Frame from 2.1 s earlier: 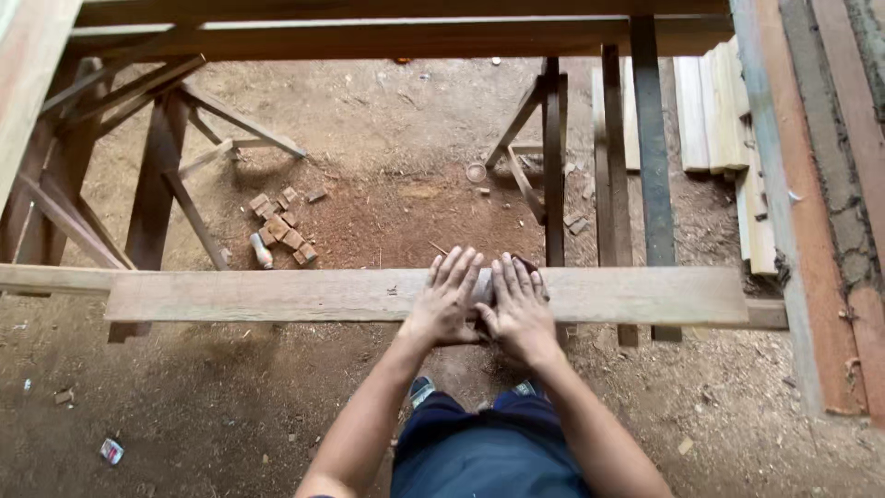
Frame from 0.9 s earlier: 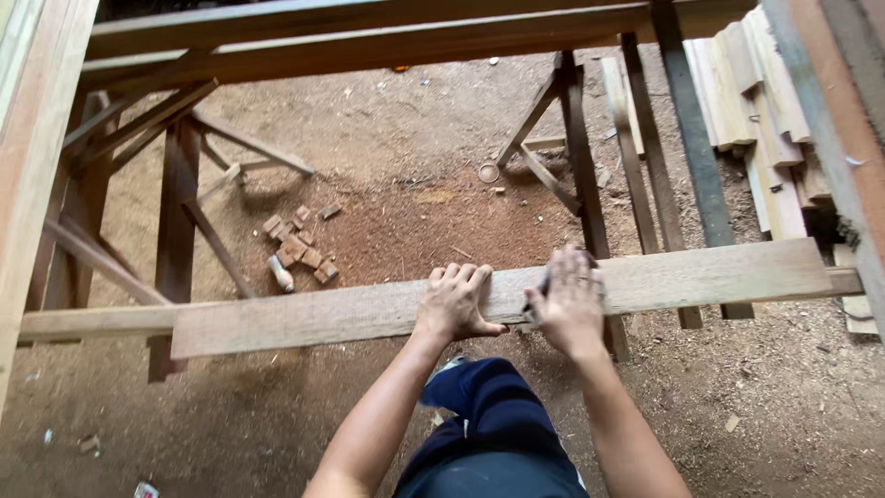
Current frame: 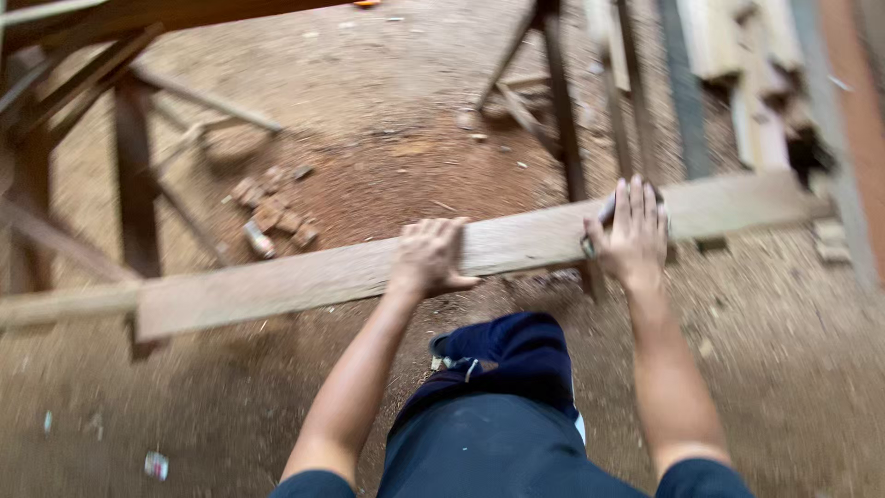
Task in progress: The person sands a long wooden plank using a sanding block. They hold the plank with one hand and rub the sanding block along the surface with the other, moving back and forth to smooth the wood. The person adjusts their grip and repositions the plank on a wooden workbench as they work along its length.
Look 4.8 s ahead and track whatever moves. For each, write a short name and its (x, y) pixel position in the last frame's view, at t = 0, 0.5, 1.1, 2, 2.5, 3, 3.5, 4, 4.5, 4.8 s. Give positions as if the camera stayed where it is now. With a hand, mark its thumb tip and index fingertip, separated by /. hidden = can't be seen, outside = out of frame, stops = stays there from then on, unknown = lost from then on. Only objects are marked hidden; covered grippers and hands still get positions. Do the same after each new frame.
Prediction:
long wooden plank: (473, 250) (458, 265) (472, 265) (514, 259) (495, 261) (479, 260) (506, 253) (526, 252) stops
sandpaper sanding block: (626, 214) (570, 260) (647, 257) (715, 223) (790, 225) (769, 228) (687, 245) (808, 237) (753, 250) (806, 235)
left hand: (476, 290)/(457, 223) (451, 304)/(440, 222) (403, 302)/(425, 239) (592, 288)/(588, 213) (612, 269)/(610, 233) (622, 270)/(617, 235) (609, 264)/(603, 233) (624, 268)/(611, 235) stops
right hand: (590, 217)/(627, 183) (528, 301)/(557, 235) (610, 267)/(630, 239) (659, 236)/(689, 210) (720, 253)/(766, 200) (696, 250)/(740, 203) (667, 272)/(704, 219) (741, 246)/(755, 224) (714, 275)/(736, 234) (724, 281)/(795, 217)

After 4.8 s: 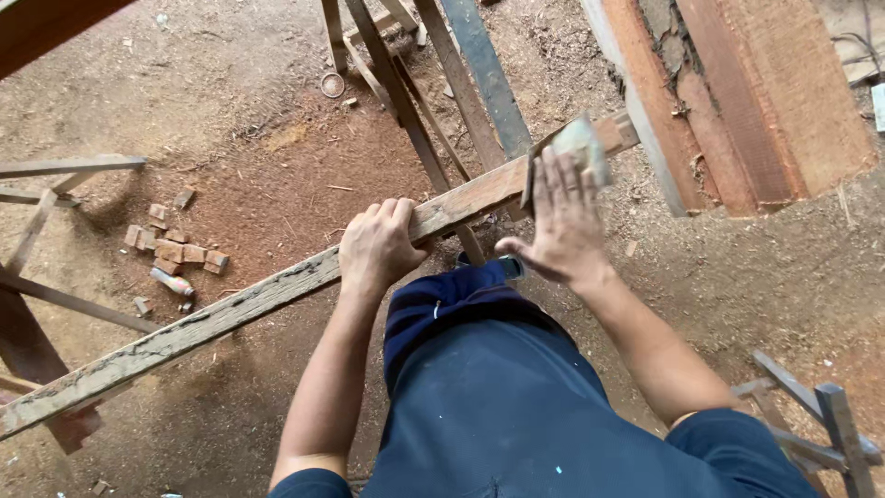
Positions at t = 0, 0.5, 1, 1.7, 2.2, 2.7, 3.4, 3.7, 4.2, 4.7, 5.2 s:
long wooden plank: (318, 271) (319, 270) (320, 264) (326, 261) (324, 259) (318, 264) (330, 263) (334, 255) (332, 263) (334, 277) (324, 286)
sandpaper sanding block: (567, 160) (590, 134) (534, 156) (566, 141) (453, 198) (454, 188) (515, 178) (553, 151) (619, 136) (542, 158) (409, 230)
left hand: (427, 246)/(406, 217) (431, 243)/(405, 214) (431, 232)/(404, 212) (433, 228)/(411, 212) (426, 213)/(412, 202) (432, 215)/(410, 203) (432, 218)/(417, 204) (446, 219)/(418, 206) (447, 232)/(423, 212) (379, 278)/(340, 230) (354, 270)/(334, 262)
right hand: (511, 234)/(551, 145) (508, 209)/(540, 133) (470, 249)/(512, 155) (492, 201)/(552, 116) (440, 281)/(440, 202) (438, 280)/(447, 193) (457, 262)/(490, 173) (495, 234)/(530, 148) (535, 196)/(609, 113) (466, 236)/(494, 150) (402, 319)/(406, 232)

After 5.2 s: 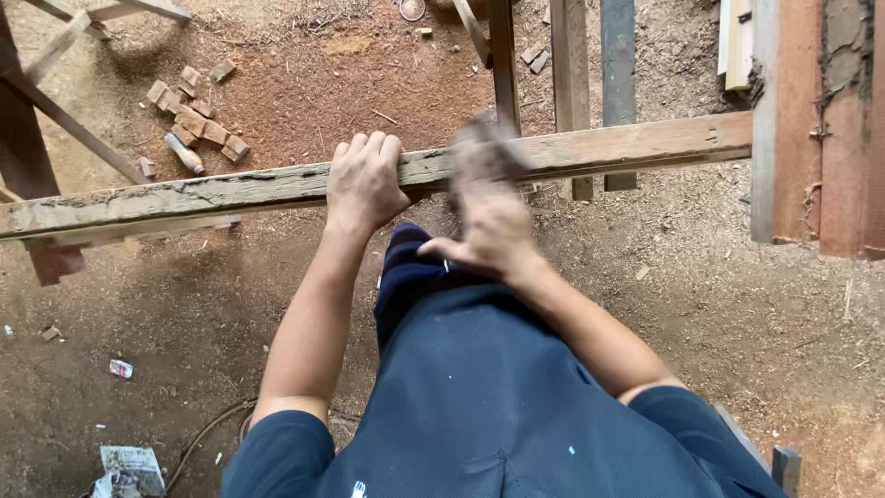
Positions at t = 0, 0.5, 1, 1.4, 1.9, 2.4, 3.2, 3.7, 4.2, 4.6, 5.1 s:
long wooden plank: (371, 178) (340, 180) (325, 180) (299, 166) (301, 166) (298, 163) (308, 159) (316, 161) (302, 158) stops
sandpaper sanding block: (485, 152) (447, 148) (456, 161) (430, 145) (457, 137) (465, 131) (435, 133) (417, 130) (374, 149) (382, 152) (447, 131)
left hand: (406, 174)/(391, 157) (389, 160)/(390, 149) (395, 157)/(386, 152) (343, 190)/(316, 112) (311, 164)/(304, 154) (311, 168)/(300, 154) (319, 164)/(305, 151) stops
right hand: (439, 241)/(481, 153) (389, 224)/(432, 154) (407, 207)/(440, 132) (380, 200)/(433, 128) (382, 182)/(445, 120) (396, 180)/(457, 114) (369, 173)/(417, 113) (345, 193)/(410, 122) (324, 209)/(378, 123) (319, 215)/(377, 134) (365, 192)/(430, 113)

